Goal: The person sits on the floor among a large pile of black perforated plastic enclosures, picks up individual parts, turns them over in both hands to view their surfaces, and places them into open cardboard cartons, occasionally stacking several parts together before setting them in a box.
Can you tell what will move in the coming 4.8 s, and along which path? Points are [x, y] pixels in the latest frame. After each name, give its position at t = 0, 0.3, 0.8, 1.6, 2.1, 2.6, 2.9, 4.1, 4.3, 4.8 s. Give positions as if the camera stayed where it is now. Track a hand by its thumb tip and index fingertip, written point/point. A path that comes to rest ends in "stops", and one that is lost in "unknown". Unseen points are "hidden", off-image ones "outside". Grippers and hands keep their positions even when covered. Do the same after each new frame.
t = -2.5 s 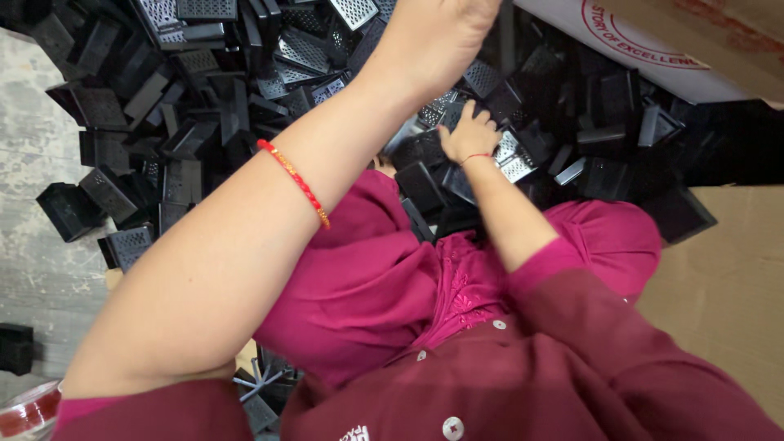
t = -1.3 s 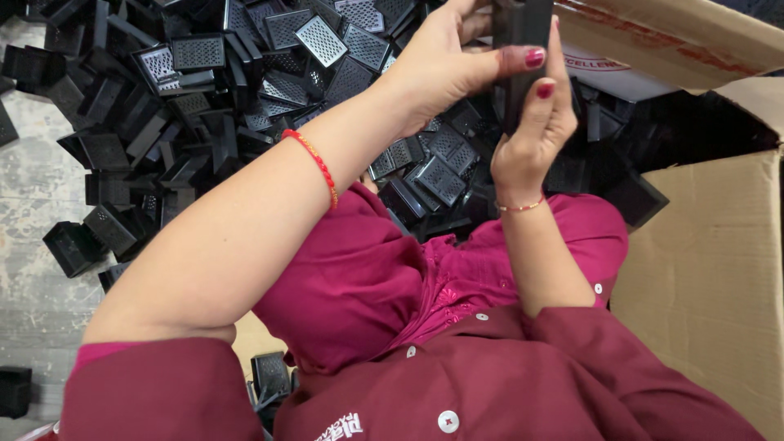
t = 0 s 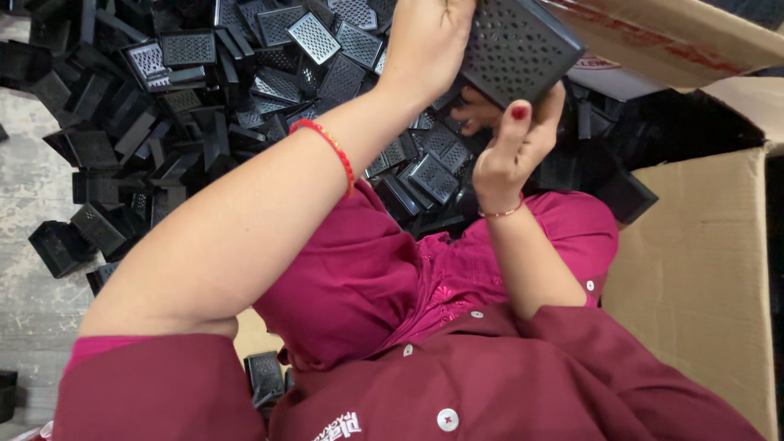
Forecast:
black perforated plastic enclosure half: [508, 51] [498, 48] [469, 110] [592, 125] [509, 39] [484, 52] [516, 76] [433, 19] [438, 23] [432, 14]
black perforated plastic enclosure half: [517, 47] [502, 46] [461, 104] [563, 128] [510, 62] [485, 73] [512, 101] [551, 100] [546, 121] [549, 151]
left hand: outside outside/[444, 1] [442, 82]/[413, 62] [531, 149]/[515, 113] [467, 69]/[470, 13] [475, 109]/[507, 30] [479, 165]/[538, 46] outside/[470, 6] [430, 4]/[462, 12] outside
right hand: [524, 111]/[530, 71] [522, 95]/[500, 75] [514, 110]/[507, 74] [564, 162]/[566, 142] [532, 94]/[553, 64] [459, 125]/[541, 64] [467, 164]/[549, 69] [567, 121]/[526, 78] [586, 130]/[525, 97] [607, 143]/[533, 122]

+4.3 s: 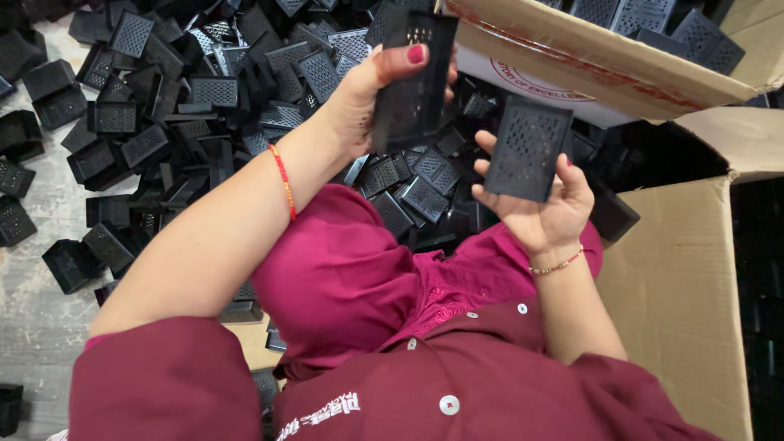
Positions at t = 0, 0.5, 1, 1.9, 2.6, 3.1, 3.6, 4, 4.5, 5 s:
black perforated plastic enclosure half: [414, 81] [410, 71] [286, 130] outside outside outside outside hidden hidden hidden
black perforated plastic enclosure half: [528, 149] [533, 176] [502, 193] [498, 207] [495, 212] [494, 224] [466, 189] [510, 171] [443, 224] [431, 211]
black perforated plastic enclosure half: hidden hidden hidden hidden hidden [366, 136] [406, 132] [485, 219] [435, 223] [425, 212]
left hand: [416, 52]/[447, 56] outside/[443, 9] [258, 67]/[280, 77] outside [324, 210]/[322, 200] [382, 154]/[385, 132] [395, 122]/[423, 83] [495, 239]/[460, 175] [451, 256]/[431, 180] [432, 226]/[424, 177]
right hand: [564, 159]/[509, 128] [586, 170]/[517, 150] [520, 177]/[491, 175] [508, 202]/[496, 182] [503, 203]/[489, 188] [499, 217]/[491, 199] [487, 195]/[467, 165] [534, 209]/[512, 166] [461, 262]/[458, 221] [447, 232]/[437, 199]

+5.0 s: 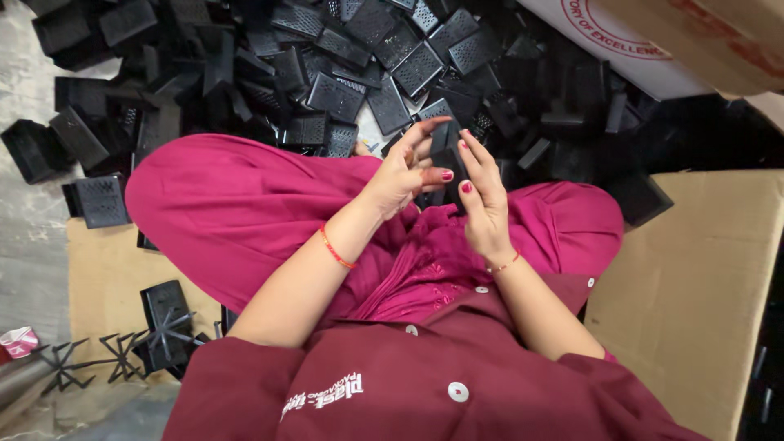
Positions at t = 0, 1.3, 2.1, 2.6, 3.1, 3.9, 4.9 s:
black perforated plastic enclosure half: [450, 159] [431, 139] hidden hidden hidden hidden hidden
black perforated plastic enclosure half: [442, 159] [426, 138] hidden hidden hidden hidden hidden
black perforated plastic enclosure half: [388, 107] [388, 107] [388, 107] [388, 107] [393, 94] outside [345, 39]
left hand: [447, 176]/[447, 121] [393, 124]/[419, 110] [368, 36]/[373, 36] [393, 59]/[395, 62] [407, 74]/[397, 81] [433, 64]/[355, 6] [361, 5]/[331, 13]
right hand: [464, 184]/[461, 145] [458, 166]/[469, 147] unknown

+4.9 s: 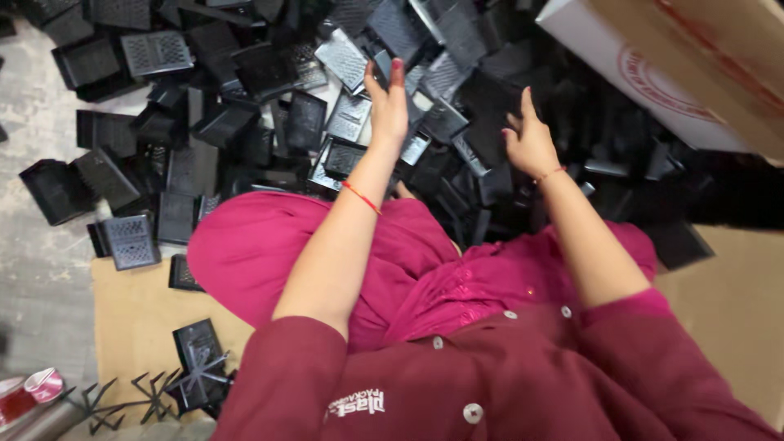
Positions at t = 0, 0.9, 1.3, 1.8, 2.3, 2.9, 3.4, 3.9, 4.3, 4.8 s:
black perforated plastic enclosure half: [392, 83] [514, 183] [517, 178] [525, 178] [519, 178] [504, 185] hidden hidden hidden hidden
black perforated plastic enclosure half: [492, 120] [518, 175] [505, 162] [511, 159] [505, 162] [483, 159] [549, 100] hidden hidden hidden
black perforated plastic enclosure half: hidden hidden hidden hidden hidden hidden hidden hidden [428, 124] [408, 147]
left hand: [403, 41]/[363, 40] [492, 182]/[499, 116] [495, 185]/[502, 116] [500, 191]/[502, 123] [490, 200]/[491, 134] [450, 137]/[470, 116] [412, 124]/[422, 119] [352, 89]/[384, 98] [355, 96]/[385, 106] [404, 112]/[372, 107]
right hand: [493, 122]/[528, 60] [526, 199]/[530, 165] [512, 199]/[515, 159] [513, 196]/[525, 154] [508, 206]/[516, 164] [513, 195]/[530, 172] [575, 131]/[571, 133] [696, 22]/[703, 29] [428, 120]/[444, 89] [407, 146]/[406, 138]

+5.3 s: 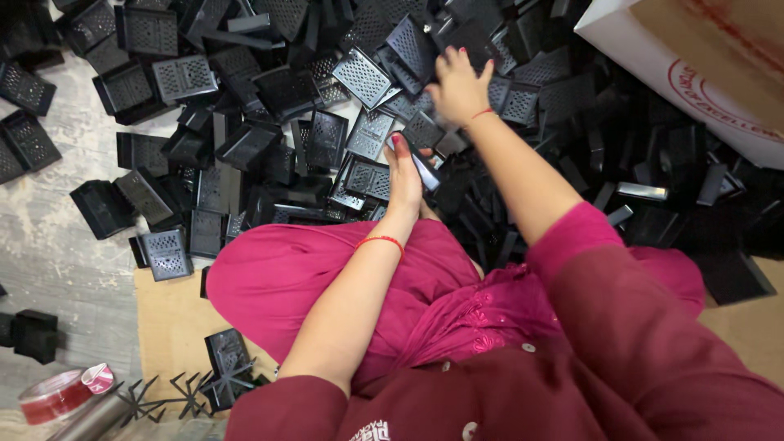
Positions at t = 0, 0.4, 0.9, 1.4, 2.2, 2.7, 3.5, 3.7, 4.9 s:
black perforated plastic enclosure half: [415, 163] [446, 154] [473, 158] [480, 170] [475, 165] [472, 161] hidden hidden hidden
black perforated plastic enclosure half: [472, 91] [486, 148] [505, 182] [494, 180] [487, 175] [483, 169] hidden hidden hidden
left hand: [394, 129]/[405, 129] [440, 138]/[453, 122] [470, 178]/[482, 120] [477, 187]/[490, 124] [472, 181]/[479, 130] [432, 127]/[461, 128] [414, 109]/[447, 120] [413, 111]/[446, 123] [413, 131]/[417, 127]
right hand: [416, 76]/[430, 34] [489, 162]/[496, 135] [503, 200]/[511, 157] [502, 200]/[501, 163] [481, 201]/[489, 154] [489, 197]/[504, 170] unknown

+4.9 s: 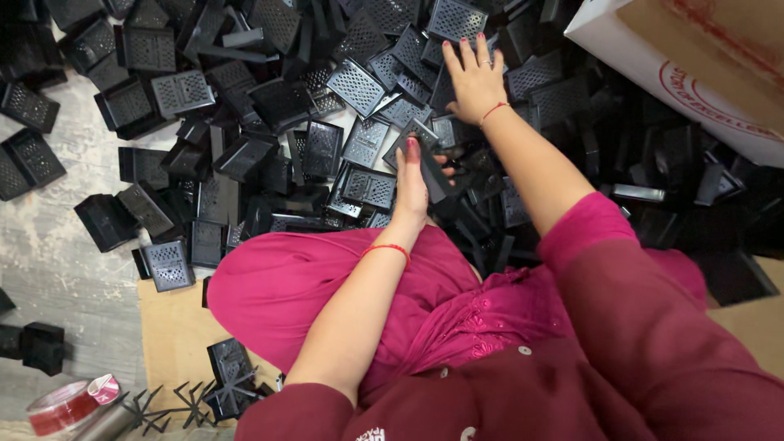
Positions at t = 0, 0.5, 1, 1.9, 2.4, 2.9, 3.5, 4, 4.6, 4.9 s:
black perforated plastic enclosure half: [429, 169] [443, 156] [501, 173] [561, 275] [622, 315] [601, 281] [556, 290] [569, 271] hidden hidden
black perforated plastic enclosure half: [451, 88] [463, 129] [527, 191] [577, 276] [637, 317] [609, 277] [559, 286] [573, 268] hidden hidden
left hand: [409, 138]/[414, 133] [428, 131]/[429, 120] [514, 216]/[516, 134] [596, 327]/[576, 224] [628, 378]/[631, 264] [584, 271]/[571, 207] [533, 299]/[525, 250] [530, 282]/[506, 235] [394, 383]/[381, 309] [398, 407]/[400, 329]
right hand: [445, 97]/[440, 27] [492, 129]/[490, 117] [531, 224]/[534, 183] [592, 326]/[601, 286] [634, 364]/[662, 356] [628, 303]/[693, 308] [586, 309]/[611, 282] [602, 274]/[608, 251] [660, 113]/[663, 90] [504, 129]/[505, 102]

